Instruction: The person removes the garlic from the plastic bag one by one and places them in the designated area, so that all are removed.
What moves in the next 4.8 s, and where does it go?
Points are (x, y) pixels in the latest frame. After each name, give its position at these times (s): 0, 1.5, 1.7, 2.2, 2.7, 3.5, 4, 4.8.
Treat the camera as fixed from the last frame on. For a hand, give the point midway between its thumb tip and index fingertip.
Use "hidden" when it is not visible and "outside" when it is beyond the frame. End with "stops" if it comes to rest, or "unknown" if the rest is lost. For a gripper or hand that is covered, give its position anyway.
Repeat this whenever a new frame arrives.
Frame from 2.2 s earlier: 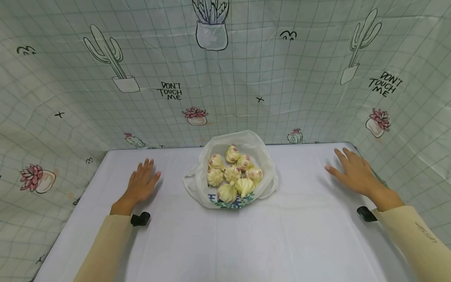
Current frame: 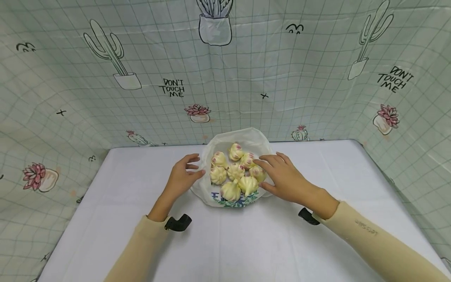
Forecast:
garlic bulb: (249, 184) (249, 184) (247, 185) (246, 186) (246, 188) (254, 172) (278, 155) (300, 147)
right hand: (258, 172) (249, 181) (249, 183) (247, 185) (248, 187) (256, 173) (278, 157) (299, 148)

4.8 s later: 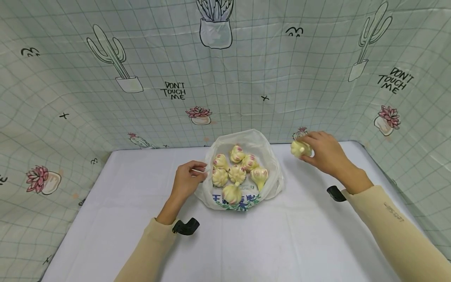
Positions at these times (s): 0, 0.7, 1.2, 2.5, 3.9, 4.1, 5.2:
right hand: (300, 149) (300, 150) (300, 149) (297, 153) (257, 173) stops

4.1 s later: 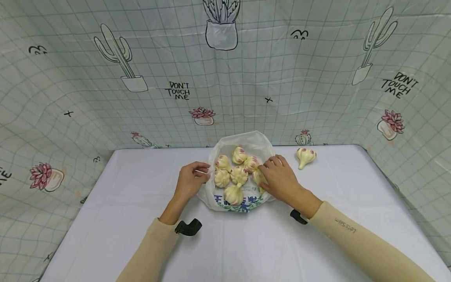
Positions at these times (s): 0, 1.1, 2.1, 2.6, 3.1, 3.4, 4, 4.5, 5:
garlic bulb: (259, 178) (256, 178) (267, 161) (293, 152) (315, 151) (323, 154) (329, 159) stops
right hand: (261, 176) (261, 176) (272, 161) (297, 154) (319, 152) (326, 153) (331, 158) (328, 158) (327, 157)

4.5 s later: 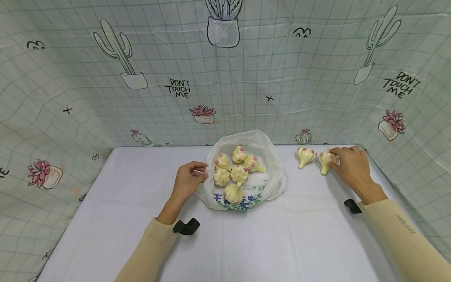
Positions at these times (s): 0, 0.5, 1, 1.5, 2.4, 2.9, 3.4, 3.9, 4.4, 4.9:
right hand: (328, 157) (328, 157) (326, 155) (303, 160) (259, 176) (244, 183) (236, 185) (234, 189) (236, 192) (240, 191)

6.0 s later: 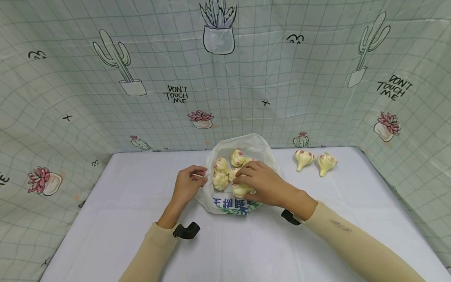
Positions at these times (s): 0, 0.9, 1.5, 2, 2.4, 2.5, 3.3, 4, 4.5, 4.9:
garlic bulb: (242, 190) (272, 175) (297, 171) (320, 168) (336, 164) (339, 164) (349, 161) stops
right hand: (241, 190) (269, 174) (296, 170) (319, 167) (336, 164) (338, 164) (349, 160) stops

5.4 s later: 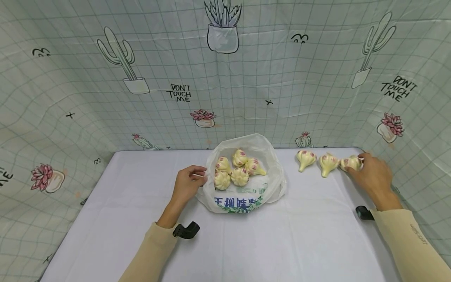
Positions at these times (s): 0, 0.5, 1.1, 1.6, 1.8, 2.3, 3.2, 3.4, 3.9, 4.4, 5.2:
right hand: (353, 162) (351, 157) (320, 156) (293, 164) (282, 168) (262, 173) (245, 175) (243, 175) (239, 177) (243, 182) (245, 182)

